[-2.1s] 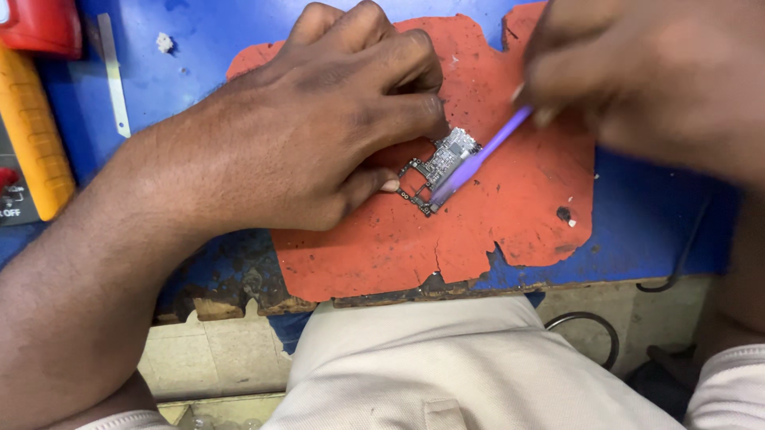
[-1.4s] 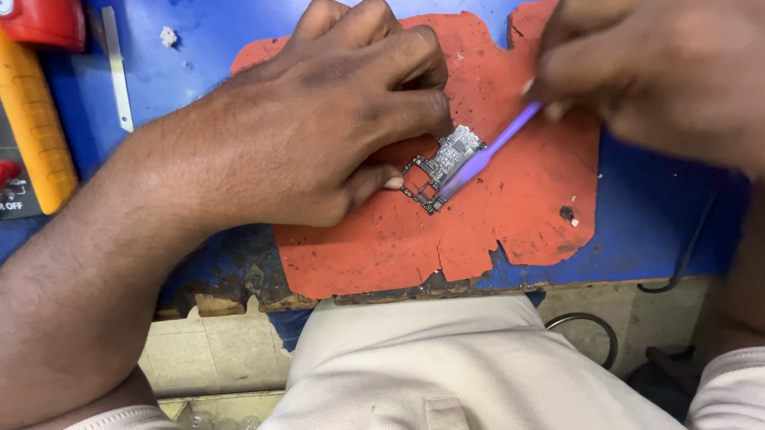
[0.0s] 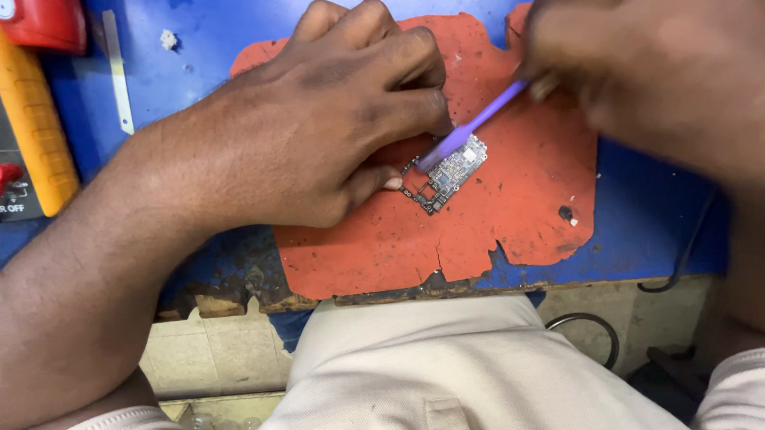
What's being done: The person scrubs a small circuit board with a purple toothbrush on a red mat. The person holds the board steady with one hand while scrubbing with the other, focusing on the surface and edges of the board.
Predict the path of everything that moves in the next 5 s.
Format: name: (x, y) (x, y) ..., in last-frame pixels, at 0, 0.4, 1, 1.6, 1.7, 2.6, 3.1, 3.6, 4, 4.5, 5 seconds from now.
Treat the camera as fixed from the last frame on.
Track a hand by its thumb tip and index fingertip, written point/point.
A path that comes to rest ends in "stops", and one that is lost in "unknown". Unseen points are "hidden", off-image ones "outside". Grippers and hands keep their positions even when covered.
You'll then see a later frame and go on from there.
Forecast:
purple toothbrush: (503, 99) (480, 132) (497, 112) (513, 95) (490, 124) (506, 126) (528, 109) (514, 126) (484, 154) (482, 94) (445, 105)
left hand: (387, 183)/(436, 138) (386, 188)/(438, 141) (390, 185)/(440, 140) (387, 187)/(435, 142) (390, 185)/(438, 142) (388, 183)/(436, 140) (388, 181)/(436, 136) (388, 183)/(435, 138) (384, 188)/(440, 140) (467, 129)/(478, 62) (425, 43)/(476, 68)
right hand: (535, 82)/(529, 84) (549, 110)/(534, 101) (544, 104)/(543, 100) (547, 77)/(538, 73) (553, 89)/(545, 88) (571, 102)/(554, 98) (565, 96)/(548, 95) (575, 109)/(551, 101) (562, 136)/(517, 123) (522, 111)/(540, 82) (488, 138)/(477, 120)

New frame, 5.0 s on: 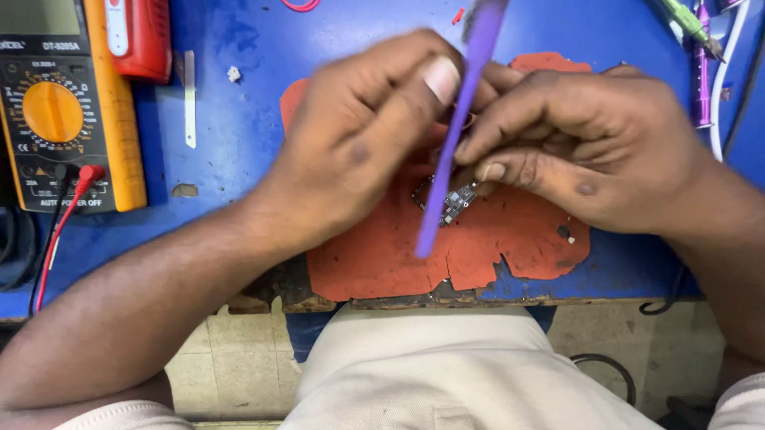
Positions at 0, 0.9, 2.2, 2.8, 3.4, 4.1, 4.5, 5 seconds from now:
purple toothbrush: (457, 125) (357, 63) (373, 108) (386, 118) (391, 131) (394, 118) (404, 138) (382, 109)
left hand: (443, 78)/(482, 98) (365, 98)/(413, 71) (398, 133)/(393, 129) (416, 135)/(406, 126) (414, 137)/(408, 129) (408, 126)/(405, 113) (427, 146)/(423, 137) (413, 133)/(404, 126)
right hand: (492, 156)/(483, 140) (566, 48)/(556, 35) (548, 69)/(521, 63) (523, 89)/(505, 83) (505, 120)/(496, 107) (493, 94)/(489, 81) (477, 82)/(479, 59) (485, 93)/(478, 63)

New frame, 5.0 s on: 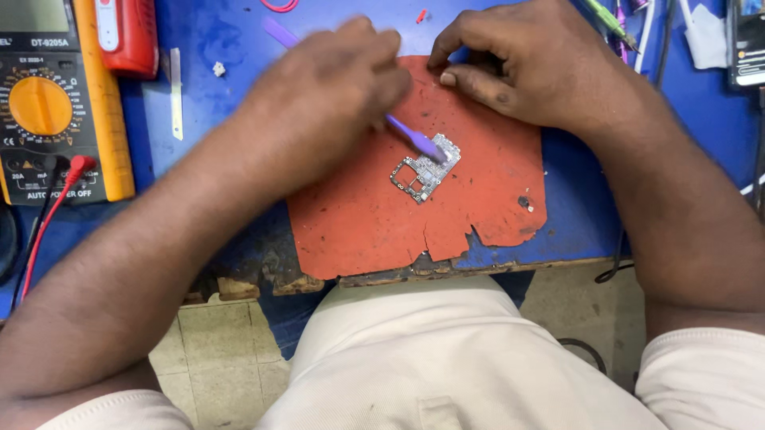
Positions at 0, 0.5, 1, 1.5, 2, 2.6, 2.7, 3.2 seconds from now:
purple toothbrush: (359, 96) (359, 104) (368, 108) (369, 105) (375, 111) (369, 101) (367, 101) (359, 99)
right hand: (449, 80)/(441, 54) (454, 95)/(437, 61) stops

